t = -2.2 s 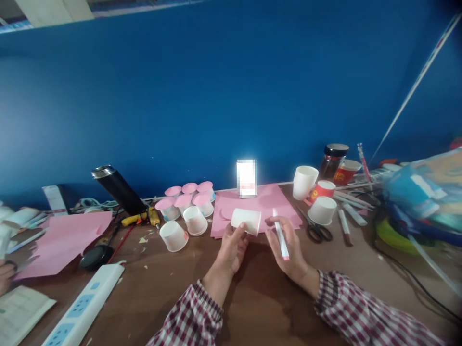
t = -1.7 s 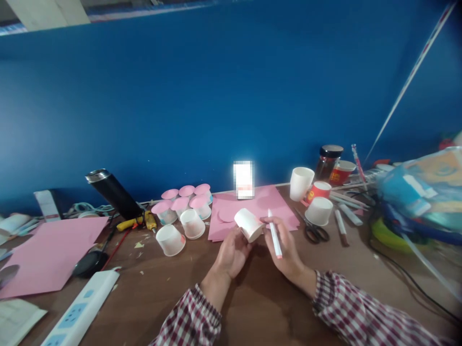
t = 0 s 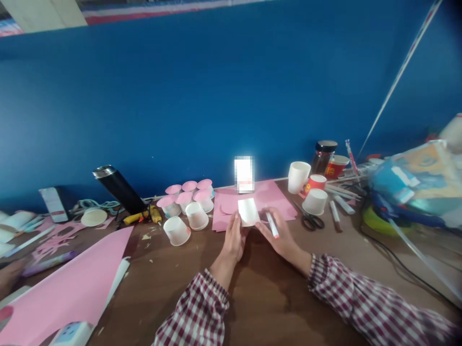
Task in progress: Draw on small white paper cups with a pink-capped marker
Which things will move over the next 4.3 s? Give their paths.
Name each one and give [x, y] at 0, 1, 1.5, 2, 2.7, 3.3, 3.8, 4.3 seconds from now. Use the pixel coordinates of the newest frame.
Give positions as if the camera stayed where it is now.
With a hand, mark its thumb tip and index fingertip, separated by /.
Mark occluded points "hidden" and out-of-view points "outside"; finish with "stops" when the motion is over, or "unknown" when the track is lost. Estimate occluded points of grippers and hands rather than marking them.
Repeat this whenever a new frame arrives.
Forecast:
small white paper cup: [248, 212] [246, 214] [247, 214] [248, 215] [239, 213] [246, 217] stops
white marker with pink cap: [272, 224] [271, 225] [268, 227] [271, 227] [283, 220] [282, 226] [279, 226] [277, 227]
left hand: [241, 215]/[245, 211] [239, 213]/[247, 210] [255, 219]/[240, 208] [254, 219]/[240, 208] [229, 210]/[242, 209] [237, 211]/[248, 213] [240, 212]/[251, 214] [241, 225]/[239, 219]
right hand: [259, 222]/[262, 211] [263, 220]/[262, 212] [258, 224]/[258, 216] [262, 222]/[260, 215] [268, 219]/[264, 217] [266, 223]/[262, 219] [265, 226]/[261, 223] [263, 227]/[260, 226]

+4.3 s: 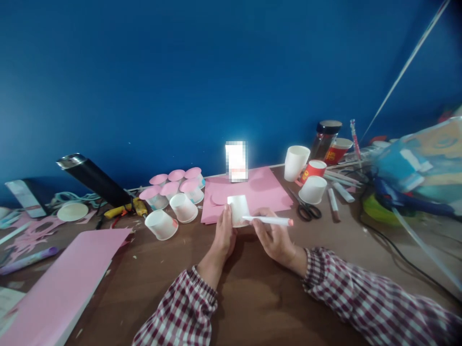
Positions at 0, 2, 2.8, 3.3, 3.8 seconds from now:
white marker with pink cap: [269, 220] [268, 219] [267, 219] [270, 214] [275, 210]
left hand: [231, 217]/[230, 210] [236, 212]/[237, 207] [230, 206]/[242, 211] [232, 208]/[242, 207] [233, 208]/[244, 207]
right hand: [254, 221]/[251, 219] [254, 220]/[250, 218] [254, 219]/[250, 220] [257, 214]/[253, 217] [262, 208]/[259, 212]

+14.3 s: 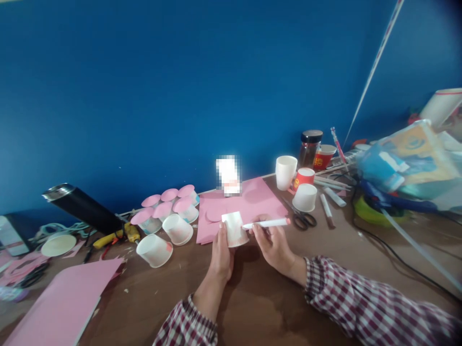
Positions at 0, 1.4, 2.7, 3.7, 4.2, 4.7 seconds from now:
white marker with pink cap: [268, 223] [267, 232] stops

